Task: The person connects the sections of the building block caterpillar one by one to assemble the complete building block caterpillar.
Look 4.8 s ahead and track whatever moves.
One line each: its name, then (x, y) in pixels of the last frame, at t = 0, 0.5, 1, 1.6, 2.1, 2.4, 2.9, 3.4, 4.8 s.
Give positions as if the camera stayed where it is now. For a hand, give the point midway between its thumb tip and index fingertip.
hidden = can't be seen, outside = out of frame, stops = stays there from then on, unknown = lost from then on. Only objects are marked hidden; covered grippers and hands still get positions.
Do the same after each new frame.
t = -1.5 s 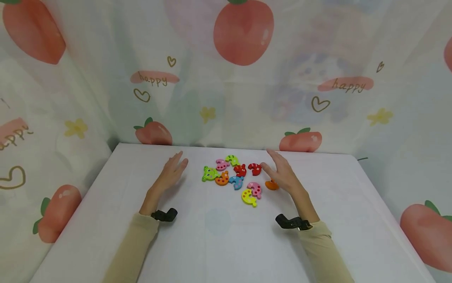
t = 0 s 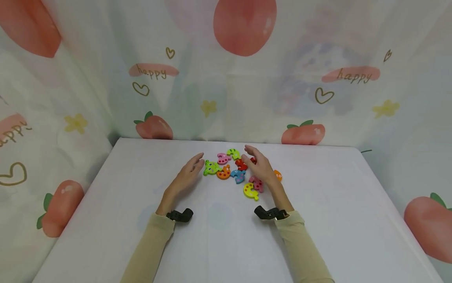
green caterpillar head block: (211, 167) (211, 167) (211, 167) (211, 169) (211, 169) (208, 171) (202, 175) (200, 176) (176, 177)
left hand: (213, 157) (216, 160) (219, 162) (220, 168) (218, 169) (215, 170) (212, 175) (211, 176) (186, 176)
right hand: (251, 152) (250, 153) (246, 159) (250, 160) (250, 162) (250, 162) (249, 165) (253, 164) (252, 159)

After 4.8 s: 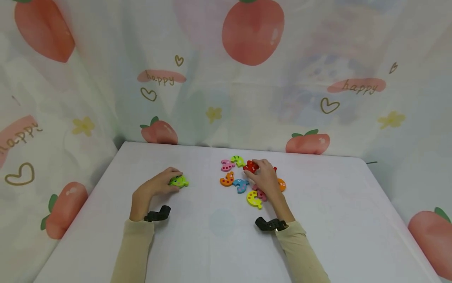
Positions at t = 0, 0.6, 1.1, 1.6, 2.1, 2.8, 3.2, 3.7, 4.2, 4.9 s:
green caterpillar head block: (179, 182) (176, 184) (173, 184) (173, 184) (172, 184) (175, 172) stops
red caterpillar segment: (251, 167) (240, 165) (226, 169) (224, 171) (215, 178) (198, 179) (182, 180) stops
left hand: (190, 181) (188, 184) (186, 184) (184, 183) (183, 182) (182, 174) (183, 174) stops
right hand: (256, 166) (245, 164) (232, 169) (229, 171) (220, 178) (203, 179) (187, 179) stops

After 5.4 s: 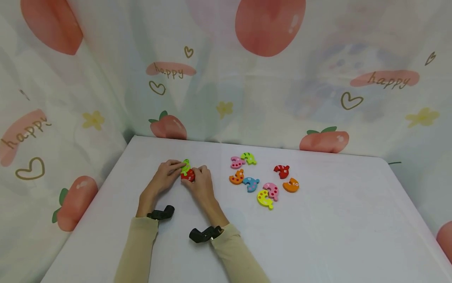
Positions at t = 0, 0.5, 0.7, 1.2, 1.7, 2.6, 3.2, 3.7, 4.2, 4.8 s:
right hand: (195, 174) (195, 175) (195, 175) (195, 175) (220, 169) (243, 181) (241, 181) (239, 182) (240, 183) (236, 180)

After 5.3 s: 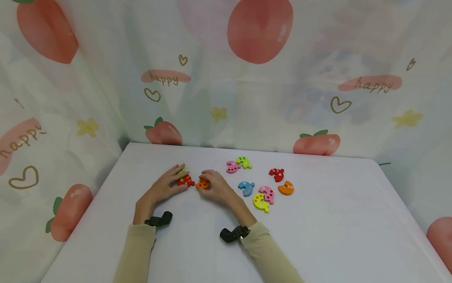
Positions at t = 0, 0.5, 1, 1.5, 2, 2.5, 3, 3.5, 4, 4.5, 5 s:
orange dotted caterpillar segment: (203, 184) (199, 184) (195, 182) stops
blue caterpillar segment: (246, 188) (246, 188) (246, 188) (246, 188) (246, 188) (246, 188) (246, 188) (246, 188) (246, 188) (250, 188) (261, 187)
right hand: (208, 183) (204, 184) (202, 182) (201, 182) (201, 183) (201, 184) (201, 183) (208, 178) (211, 171) (224, 164) (235, 165)

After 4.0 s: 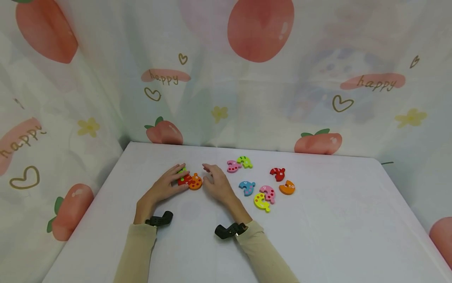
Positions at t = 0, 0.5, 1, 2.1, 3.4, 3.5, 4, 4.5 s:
pink dotted caterpillar segment: (234, 167) (234, 167) (232, 166) (226, 165) (225, 164) (225, 164) (227, 164) (220, 167)
blue caterpillar segment: (247, 188) (250, 188) (262, 187) stops
right hand: (212, 170) (224, 164) (236, 165) (232, 164) (231, 161) (232, 162) (232, 163) (226, 165)

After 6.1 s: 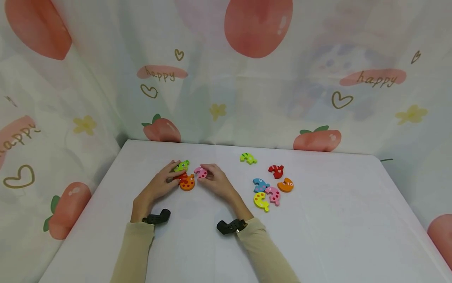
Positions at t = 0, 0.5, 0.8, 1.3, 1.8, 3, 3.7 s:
right hand: (208, 172) (202, 171) (201, 171) (201, 172) (201, 172) (214, 160) (246, 157)

